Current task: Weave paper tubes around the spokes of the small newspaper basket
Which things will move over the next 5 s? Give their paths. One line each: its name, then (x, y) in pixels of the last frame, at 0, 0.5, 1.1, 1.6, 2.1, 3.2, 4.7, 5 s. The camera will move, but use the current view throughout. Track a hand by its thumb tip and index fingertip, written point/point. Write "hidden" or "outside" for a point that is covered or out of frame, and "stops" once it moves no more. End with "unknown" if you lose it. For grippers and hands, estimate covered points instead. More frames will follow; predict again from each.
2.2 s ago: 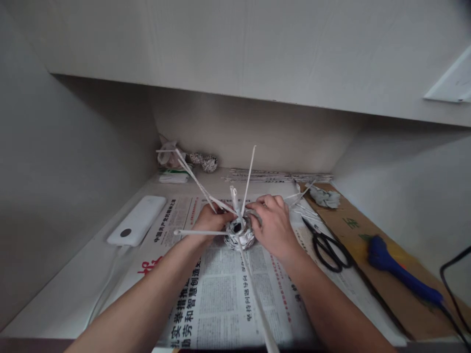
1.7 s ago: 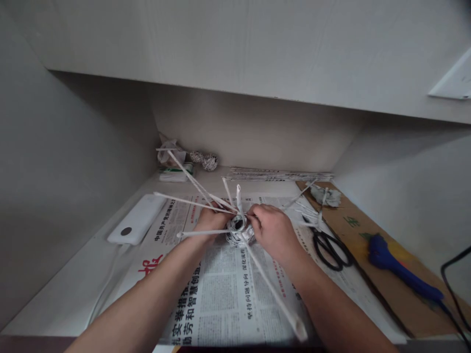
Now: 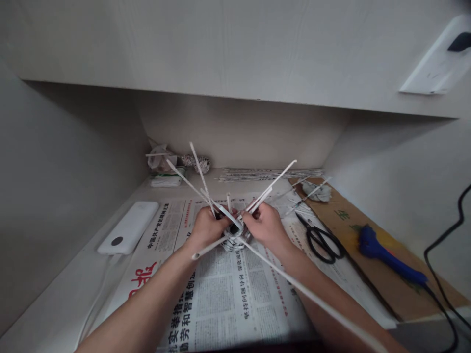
left hand: (238, 218)/(236, 214) (237, 217)/(236, 216) (238, 215)/(239, 215) (236, 218)/(238, 218) (240, 219)/(242, 217) (235, 220)/(238, 218) (234, 213)/(230, 211) (229, 210)/(227, 212)
right hand: (243, 212)/(244, 214) (241, 209)/(244, 209) (249, 200)/(250, 204) (255, 193)/(251, 193) (248, 203)/(244, 206) (243, 211)/(242, 211) (236, 215)/(239, 218) (238, 215)/(240, 218)

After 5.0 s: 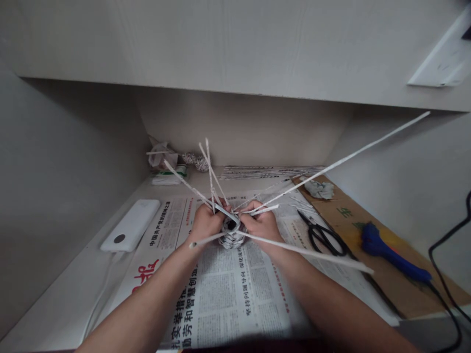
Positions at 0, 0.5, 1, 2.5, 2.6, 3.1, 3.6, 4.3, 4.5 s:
small woven newspaper basket with paper spokes: (232, 231) (234, 232) (234, 233) (232, 233) (231, 236) (241, 230) (240, 233) (238, 237) (239, 237)
left hand: (231, 208)/(228, 210) (233, 207)/(228, 209) (232, 208)/(229, 209) (230, 210)/(229, 209) (231, 209)/(229, 208) (231, 227)/(240, 204) (236, 217)/(235, 210) unknown
right hand: (239, 213)/(242, 216) (241, 213)/(244, 212) (237, 209)/(239, 213) (233, 212)/(232, 213) (232, 214)/(233, 215) (244, 208)/(244, 210) (241, 211)/(241, 212) (237, 214)/(236, 215) (239, 212)/(238, 217)

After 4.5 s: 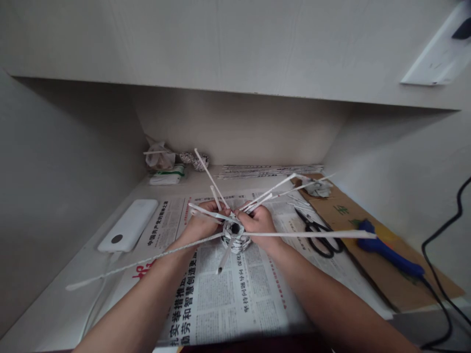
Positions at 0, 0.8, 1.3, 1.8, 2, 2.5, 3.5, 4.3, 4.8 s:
left hand: (233, 211)/(228, 213) (234, 210)/(228, 214) (237, 218)/(232, 212) (235, 212)/(231, 214) (234, 211)/(230, 211) (234, 214)/(234, 211) (234, 217)/(239, 214) (230, 214)/(234, 211) (233, 217)/(232, 212)
right hand: (237, 211)/(236, 215) (237, 212)/(237, 216) (237, 212)/(237, 216) (238, 210)/(239, 213) (238, 208)/(238, 214) (237, 207)/(237, 212) (241, 200)/(244, 203) (237, 207)/(240, 214) (239, 205)/(243, 211)

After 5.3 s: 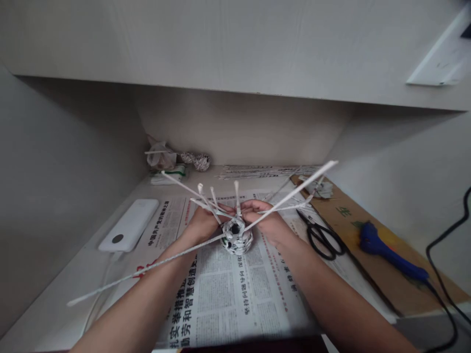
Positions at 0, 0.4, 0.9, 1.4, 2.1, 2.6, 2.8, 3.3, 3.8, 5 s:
right hand: (241, 216)/(238, 210) (240, 210)/(242, 212) (237, 208)/(239, 210) (240, 202)/(245, 211) (236, 207)/(240, 212) (244, 198)/(241, 214) (242, 203)/(245, 218) (234, 223)/(237, 211) (237, 211)/(240, 211) (237, 215)/(238, 214)

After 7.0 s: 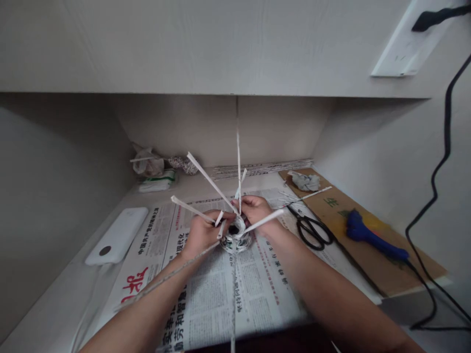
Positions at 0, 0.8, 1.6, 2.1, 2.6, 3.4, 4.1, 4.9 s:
small woven newspaper basket with paper spokes: (235, 235) (233, 232) (228, 232) (230, 230) (226, 228) (226, 230) (224, 235) (229, 238)
left hand: (232, 221)/(235, 219) (225, 216)/(229, 214) (229, 211)/(225, 208) (222, 210)/(217, 212) (220, 210)/(217, 213) (220, 228)/(225, 205) (227, 215)/(224, 211) (227, 219)/(217, 219)
right hand: (231, 201)/(233, 205) (232, 207)/(232, 208) (228, 208)/(229, 204) (232, 206)/(233, 202) (227, 206)/(227, 210) stops

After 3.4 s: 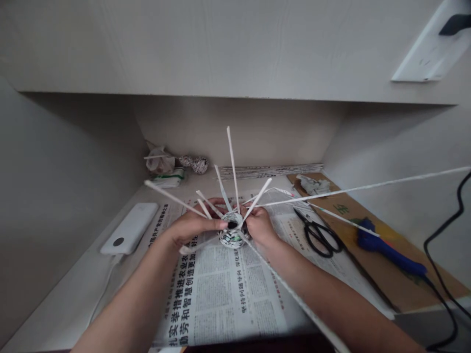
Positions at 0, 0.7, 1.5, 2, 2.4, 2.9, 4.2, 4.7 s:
left hand: (228, 227)/(233, 206) (235, 215)/(231, 211) (235, 219)/(224, 219) (234, 220)/(223, 220) (236, 220)/(231, 212) (234, 220)/(234, 216) (234, 219)/(228, 216) (235, 217)/(229, 215)
right hand: (236, 206)/(234, 209) (233, 208)/(233, 211) (234, 208)/(234, 210) (233, 208)/(235, 210) (234, 207)/(238, 211) (232, 208)/(235, 210) (234, 212)/(238, 218) (235, 212)/(238, 205)

